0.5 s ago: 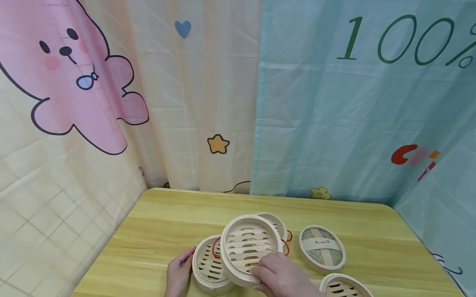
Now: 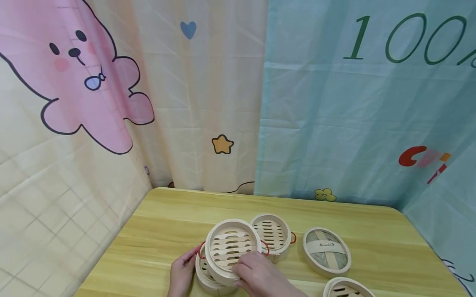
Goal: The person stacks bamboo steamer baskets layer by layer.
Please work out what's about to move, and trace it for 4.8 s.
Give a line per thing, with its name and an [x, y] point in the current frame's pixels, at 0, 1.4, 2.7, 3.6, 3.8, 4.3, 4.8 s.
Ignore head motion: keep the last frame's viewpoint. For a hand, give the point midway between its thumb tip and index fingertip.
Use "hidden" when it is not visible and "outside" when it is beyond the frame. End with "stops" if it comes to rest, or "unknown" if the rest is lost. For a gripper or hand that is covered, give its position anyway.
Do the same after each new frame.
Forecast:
bamboo steamer basket with red handles: [233, 251] [219, 255] stops
left hand: [196, 252] [194, 257] [195, 258] [194, 257] [194, 256] [185, 245] [190, 249]
right hand: [230, 281] [216, 283] stops

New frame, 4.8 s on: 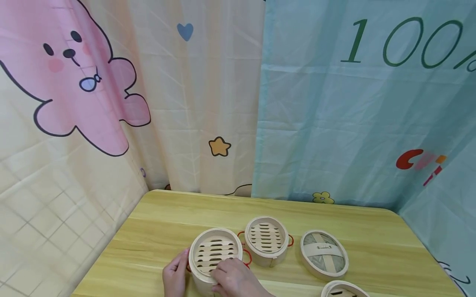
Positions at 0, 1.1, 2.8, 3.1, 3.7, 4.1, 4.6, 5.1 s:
bamboo steamer basket with red handles: [345, 292] [345, 292] [345, 292] [345, 292] [313, 246] [298, 224] [248, 225] [223, 238]

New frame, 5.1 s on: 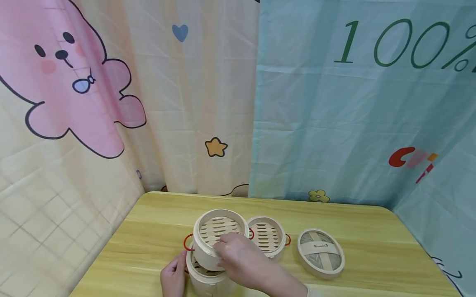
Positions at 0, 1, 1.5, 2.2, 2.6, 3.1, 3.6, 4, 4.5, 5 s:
right hand: [217, 263] [205, 271] [202, 269] [200, 267] [207, 270] [210, 272] [210, 273] [209, 271] stops

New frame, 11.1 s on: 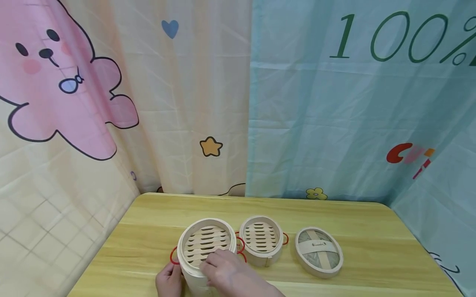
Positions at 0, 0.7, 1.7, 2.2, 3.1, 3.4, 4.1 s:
left hand: [180, 264] [180, 264] [180, 266] [179, 266] [166, 248] [168, 246] [173, 247]

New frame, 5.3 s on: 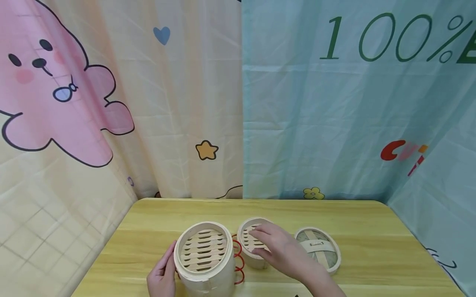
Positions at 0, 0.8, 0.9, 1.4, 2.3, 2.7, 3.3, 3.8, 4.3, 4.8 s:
bamboo steamer basket with red handles: [257, 242] [259, 242] [259, 242] [259, 241] [260, 237] [260, 211] [234, 209] [210, 231] [204, 239] [203, 240]
right hand: [248, 248] [267, 261] [267, 261] [266, 262] [265, 254] [262, 231] [240, 232] [222, 255] [218, 268] [214, 269]

